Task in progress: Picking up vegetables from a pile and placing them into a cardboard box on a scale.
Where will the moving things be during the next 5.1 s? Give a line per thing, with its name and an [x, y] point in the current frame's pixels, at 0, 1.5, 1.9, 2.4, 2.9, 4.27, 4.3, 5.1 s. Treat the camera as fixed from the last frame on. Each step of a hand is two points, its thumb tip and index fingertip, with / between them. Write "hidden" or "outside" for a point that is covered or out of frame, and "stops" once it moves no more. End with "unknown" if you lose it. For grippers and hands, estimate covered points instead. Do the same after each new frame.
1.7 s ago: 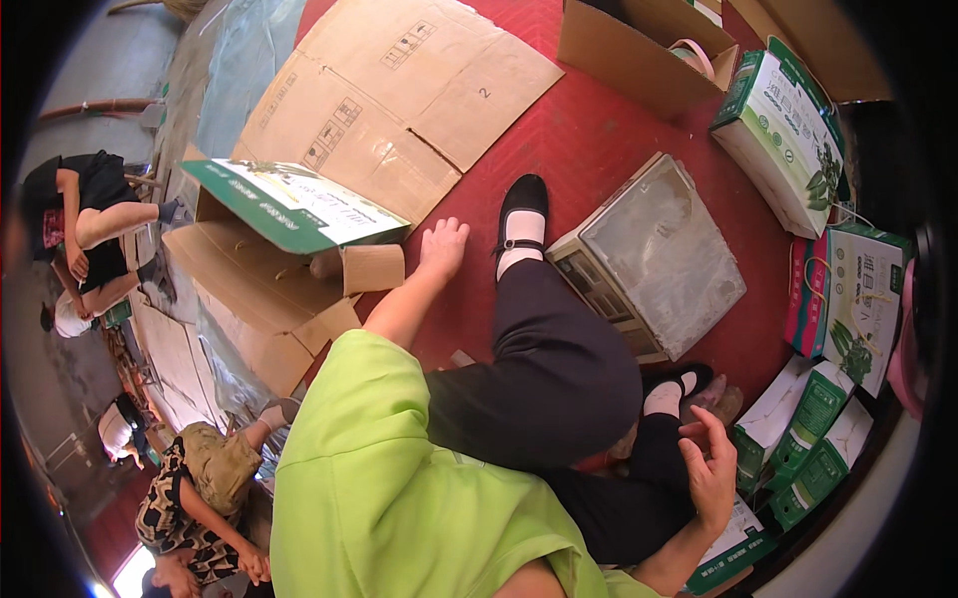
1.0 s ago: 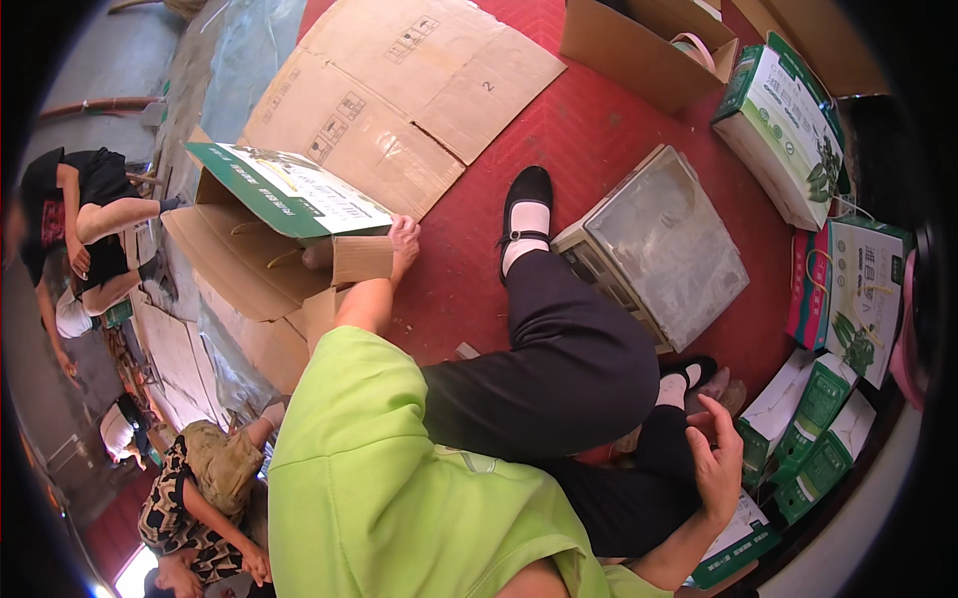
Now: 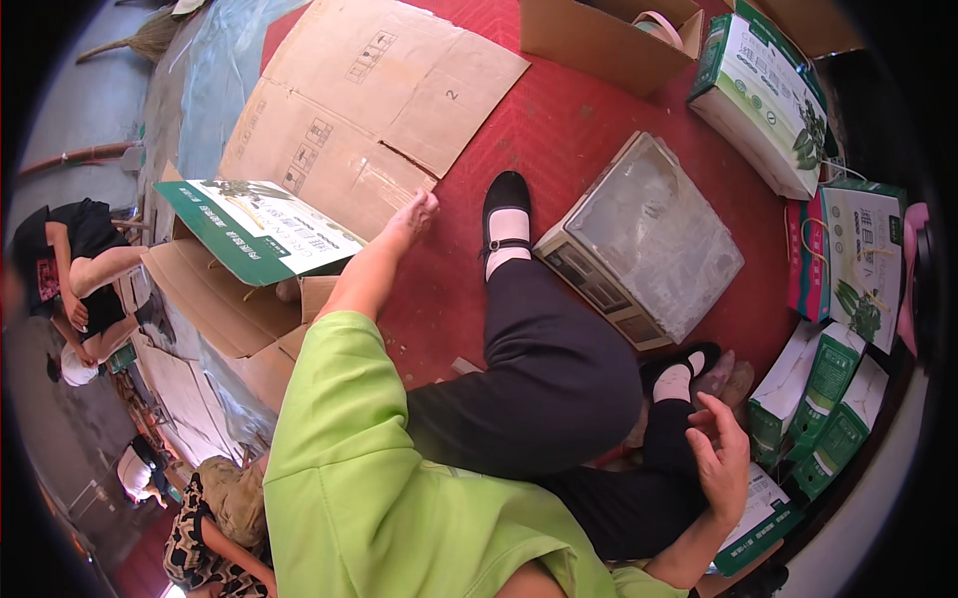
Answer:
flattened cardboard sheet: [344, 135] [390, 140] [385, 139] [382, 145] stops
open brown cardboard box: [606, 37] [606, 37] [606, 37] [606, 37] [606, 37] [609, 17] [615, 16] [637, 45]
left hand: [419, 222]/[421, 209] [450, 274]/[440, 272] [450, 271]/[440, 269] [452, 271]/[443, 270] [467, 240]/[464, 240] outside outside [516, 44]/[523, 17]
right hand: [693, 433]/[703, 396] [687, 453]/[707, 412] [686, 449]/[707, 409] [687, 448]/[705, 405] [689, 437]/[703, 398] [686, 50]/[680, 56] [688, 51]/[683, 55] [727, 122]/[723, 107]

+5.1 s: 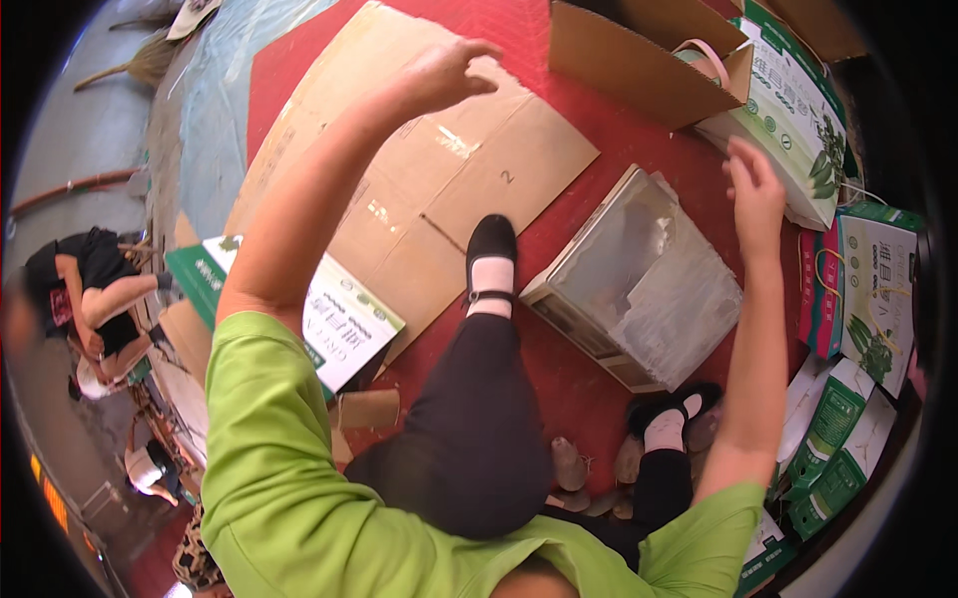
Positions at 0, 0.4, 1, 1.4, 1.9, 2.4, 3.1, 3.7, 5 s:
flattened cardboard sheet: [392, 187] [392, 187] [392, 187] [371, 196] [383, 187] [379, 186] [367, 223] [365, 255] [382, 248]
left hand: [486, 81]/[493, 46] [269, 295]/[268, 256] [329, 406]/[330, 401] [329, 406]/[329, 393] [240, 425]/[221, 399] [220, 396]/[197, 379] [343, 401]/[340, 397] [353, 400]/[360, 404] [415, 396]/[405, 370]
right hand: [734, 157]/[730, 138] [644, 320]/[642, 306] [596, 343]/[593, 330] [525, 317]/[521, 310] [471, 291]/[488, 284] [456, 280]/[463, 274] [477, 281]/[480, 277] [487, 279]/[491, 276] [506, 295]/[509, 302]

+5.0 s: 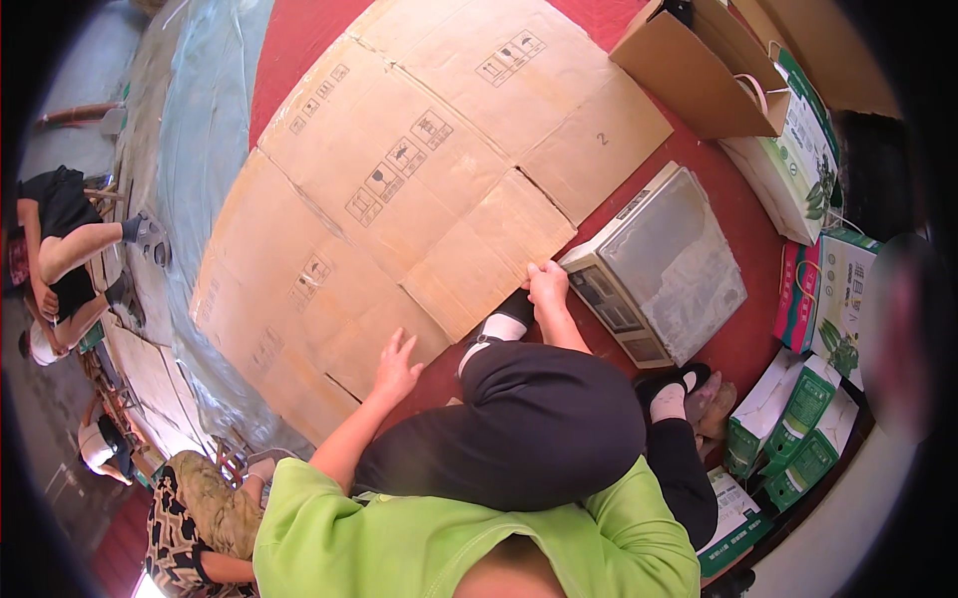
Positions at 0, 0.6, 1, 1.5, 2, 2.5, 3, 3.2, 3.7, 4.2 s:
flattened cardboard sheet: [412, 202] [410, 186] [445, 155] stops
left hand: [420, 367]/[411, 339] [425, 364]/[414, 329] [421, 341]/[411, 313] [442, 329]/[449, 307] [452, 457]/[470, 420] [773, 508]/[800, 481] [754, 472]/[777, 461] [757, 495]/[785, 479] [767, 487]/[793, 464] [756, 490]/[787, 462]
right hand: [528, 266]/[530, 274] [542, 274]/[549, 267] [614, 301]/[610, 284] [697, 459]/[701, 438] [704, 420]/[713, 400] [702, 404]/[710, 385] [703, 306]/[703, 292] [718, 198]/[719, 185] [696, 78]/[703, 65] [719, 90]/[721, 92]

